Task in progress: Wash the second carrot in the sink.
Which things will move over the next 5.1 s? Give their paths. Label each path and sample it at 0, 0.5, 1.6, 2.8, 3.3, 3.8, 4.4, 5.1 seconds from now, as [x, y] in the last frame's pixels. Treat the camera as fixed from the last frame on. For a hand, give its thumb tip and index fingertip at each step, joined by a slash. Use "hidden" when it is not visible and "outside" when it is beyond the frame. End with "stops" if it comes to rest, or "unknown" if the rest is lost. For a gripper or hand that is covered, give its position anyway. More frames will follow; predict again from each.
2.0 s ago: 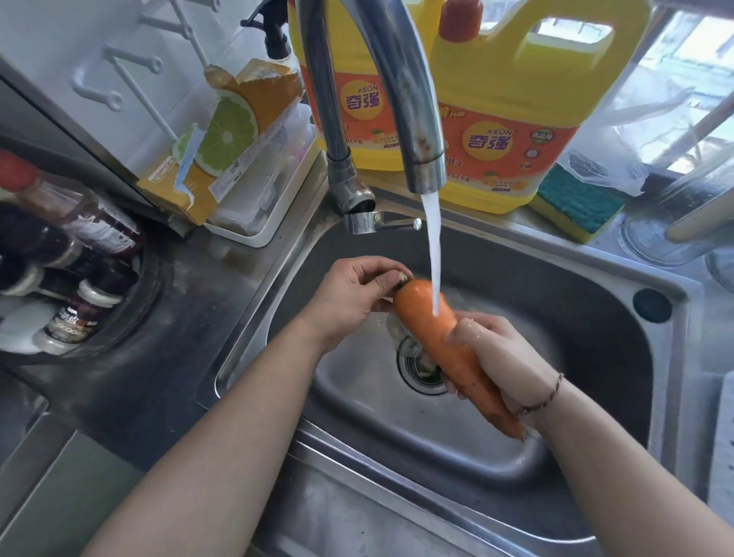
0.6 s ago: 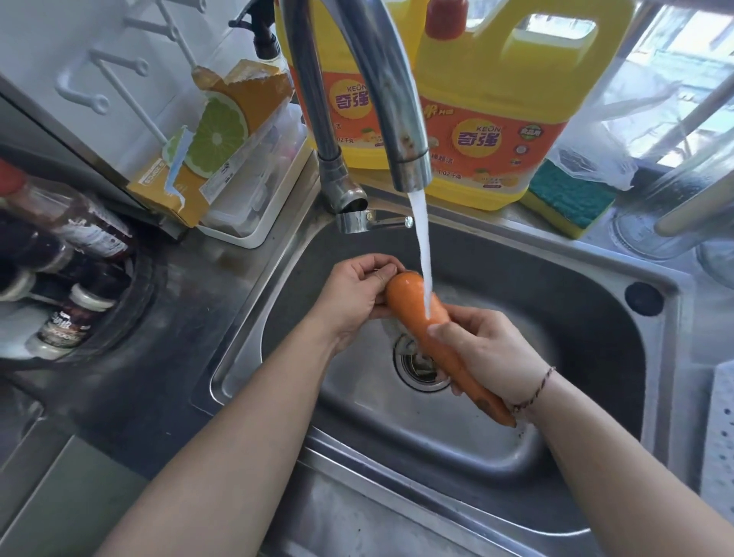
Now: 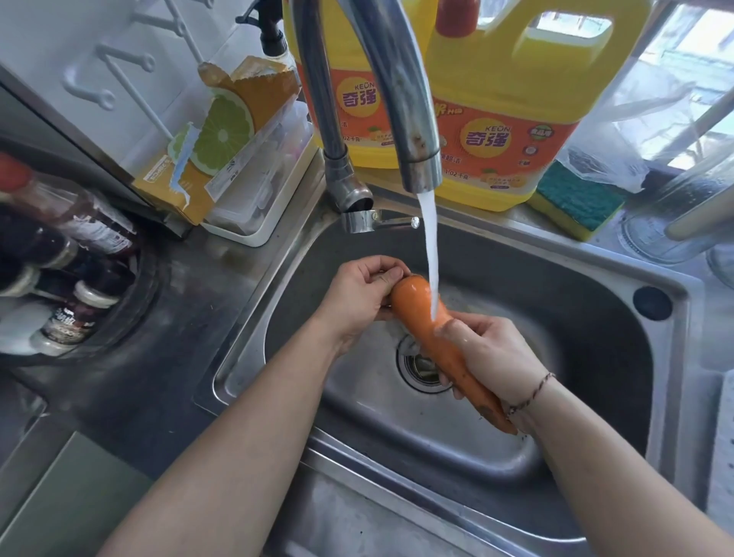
orange carrot: [445, 348] [439, 346] [430, 321] [419, 316] [417, 314] [421, 316] [418, 310] [416, 317]
left hand: [400, 272]/[411, 273] [396, 271]/[408, 272] [381, 249]/[385, 260] [376, 240]/[370, 258] [376, 231]/[368, 253] [382, 238]/[375, 252] [378, 233]/[366, 249] [373, 238]/[364, 258]
right hand: [437, 329]/[421, 320] [437, 328]/[422, 315] [437, 331]/[411, 306] [424, 330]/[406, 321] [434, 339]/[401, 315] [432, 330]/[409, 314] [424, 321]/[419, 337] [427, 335]/[421, 344]

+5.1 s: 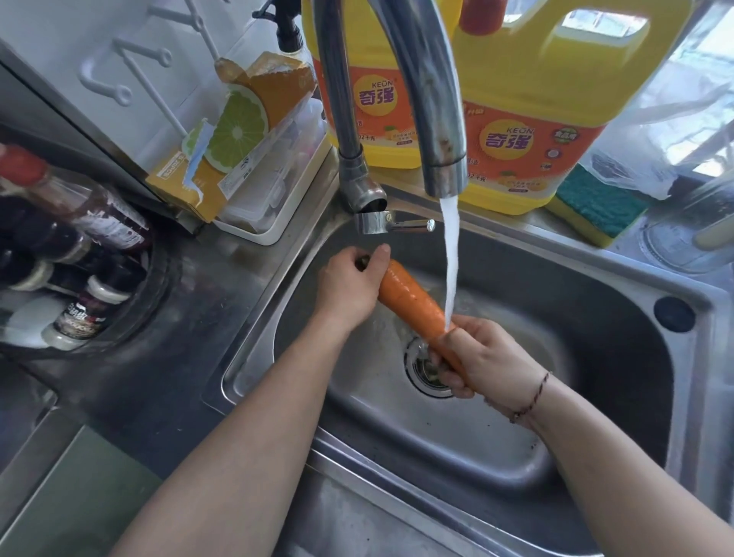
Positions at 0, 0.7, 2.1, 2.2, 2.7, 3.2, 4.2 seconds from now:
orange carrot: [428, 322] [431, 331] [454, 347] [456, 351] [454, 345] [433, 331] [410, 299]
left hand: [385, 240]/[376, 259] [402, 239]/[389, 261] [405, 286]/[411, 286] [414, 285]/[413, 296] [430, 292]/[430, 289] [417, 288]/[418, 287] [343, 251]/[348, 257]
right hand: [439, 340]/[432, 349] [426, 320]/[423, 348] [440, 315]/[436, 330] [441, 309]/[435, 339] [441, 300]/[433, 323] [425, 300]/[430, 336] [464, 341]/[444, 301]

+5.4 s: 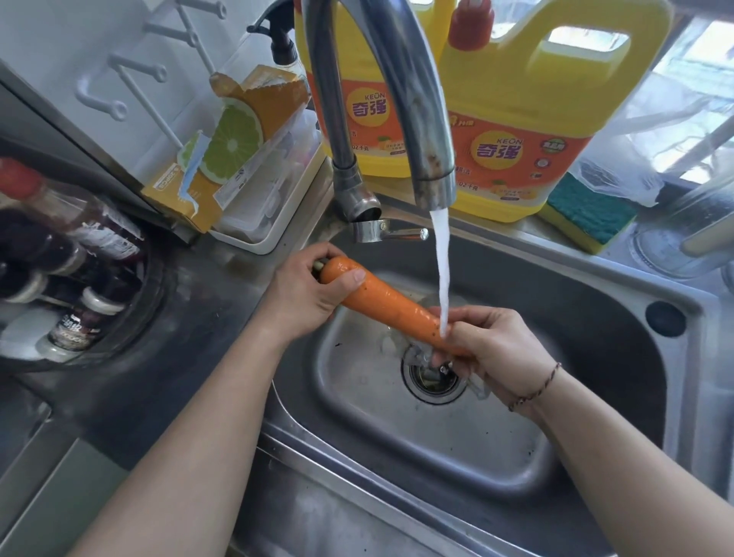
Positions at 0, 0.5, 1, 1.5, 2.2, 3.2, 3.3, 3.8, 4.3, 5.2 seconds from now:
left hand: [363, 270]/[348, 266] [364, 267]/[348, 268] [369, 268]/[350, 270] [371, 267]/[354, 263] [367, 271]/[351, 262] [365, 264]/[347, 290] [363, 261]/[348, 291] [356, 271]/[358, 256] [356, 263]/[359, 238] [361, 293]/[360, 257]
right hand: [443, 338]/[424, 323] [425, 339]/[425, 329] [428, 334]/[429, 328] [444, 337]/[433, 327] [427, 340]/[426, 325] [429, 358]/[422, 348] [442, 354]/[428, 320] [437, 324]/[428, 348] [432, 332]/[426, 335] [436, 341]/[428, 340]

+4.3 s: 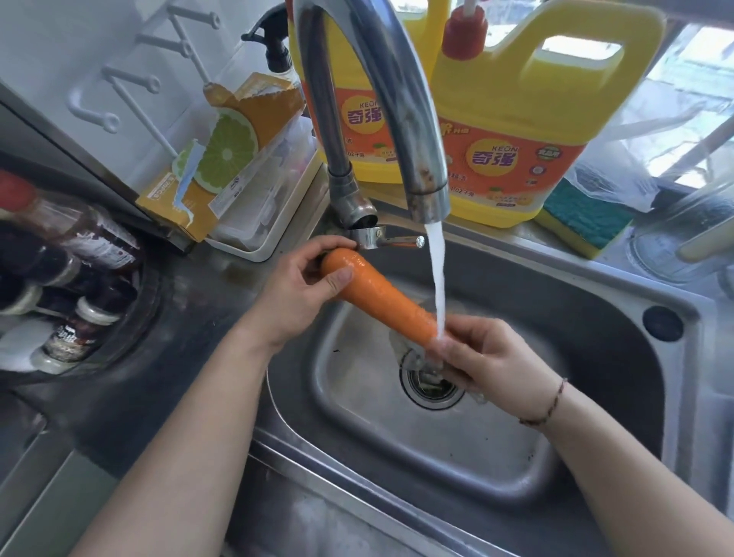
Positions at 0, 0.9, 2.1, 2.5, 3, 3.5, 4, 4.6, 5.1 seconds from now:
orange carrot: [396, 310] [399, 321] [394, 311] [391, 318] [389, 320] [389, 321] [391, 327] [401, 326] [398, 321]
left hand: [352, 271]/[355, 245] [358, 301]/[356, 264] [346, 295]/[342, 256] [339, 318]/[331, 276] [343, 326]/[334, 281] [343, 329]/[334, 281] [339, 307]/[334, 278] [345, 280]/[347, 303] [346, 253]/[327, 298]
right hand: [429, 340]/[422, 343] [433, 349]/[426, 347] [434, 326]/[422, 329] [437, 340]/[423, 324] [437, 347]/[424, 328] [434, 350]/[423, 327] [435, 372]/[425, 335] [461, 323]/[462, 347] [428, 349]/[426, 323]

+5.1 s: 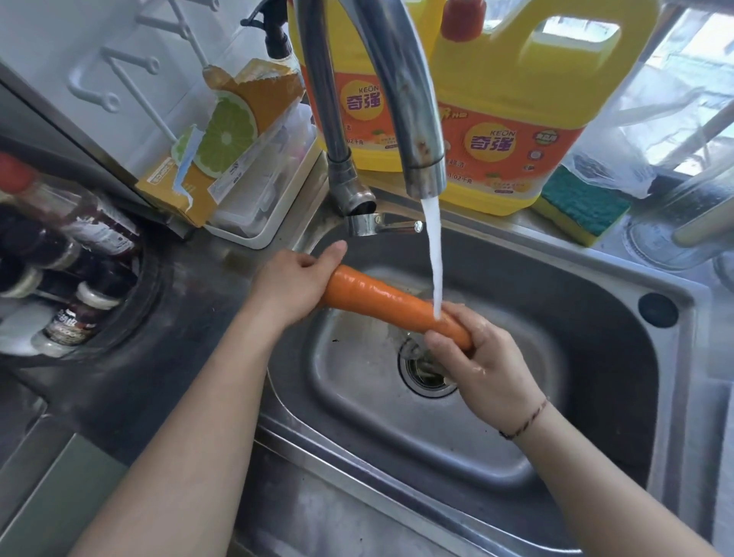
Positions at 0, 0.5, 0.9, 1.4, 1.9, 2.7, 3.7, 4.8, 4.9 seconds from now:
orange carrot: [396, 307] [389, 297] [384, 296] [388, 296] [382, 300] [394, 304] [399, 302] [460, 349] [465, 348]
left hand: [344, 239]/[326, 284] [339, 245]/[331, 259] [338, 244]/[329, 264] [340, 246]/[334, 266] [329, 248]/[327, 275] [354, 262]/[344, 251] [413, 309]/[359, 241] [422, 312]/[439, 283] [420, 324]/[443, 284]
right hand: [426, 334]/[424, 308] [438, 305]/[418, 302] [427, 311]/[417, 314] [431, 310]/[437, 327] [396, 324]/[412, 303] [415, 305]/[426, 332] [409, 321]/[423, 350] [485, 382]/[481, 375] [493, 382]/[487, 374]

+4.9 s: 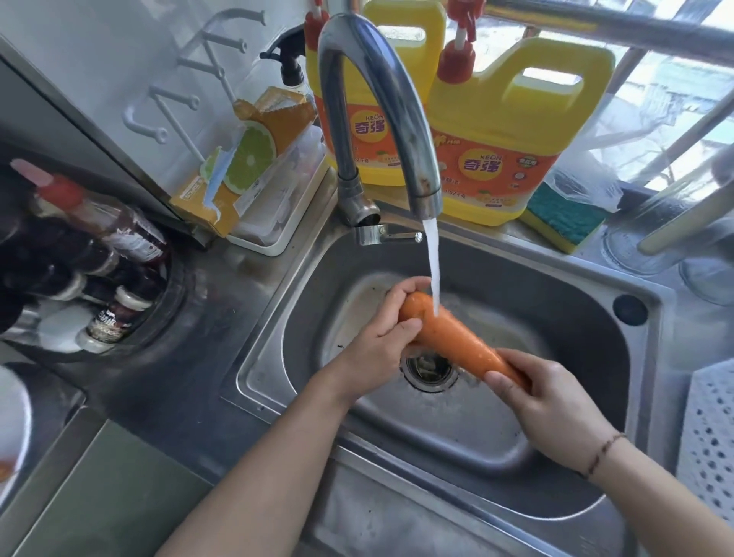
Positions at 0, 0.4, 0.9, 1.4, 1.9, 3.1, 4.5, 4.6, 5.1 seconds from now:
orange carrot: [460, 343] [456, 341] [457, 342] [455, 342] [459, 335] [458, 334] [444, 329] [443, 329] [440, 360]
left hand: [421, 322]/[440, 287] [426, 312]/[431, 295] [420, 316]/[434, 296] [420, 331]/[431, 294] [420, 327]/[431, 283] [424, 322]/[414, 290] [417, 294]/[398, 278] [413, 284]/[397, 280] [394, 279]/[417, 276]
right hand: [484, 373]/[479, 366] [481, 369]/[476, 357] [482, 372]/[478, 357] [480, 365]/[473, 362] [484, 359]/[477, 355] [482, 357]/[478, 353] [466, 349]/[468, 340] [463, 357]/[471, 336] [427, 291]/[412, 357]

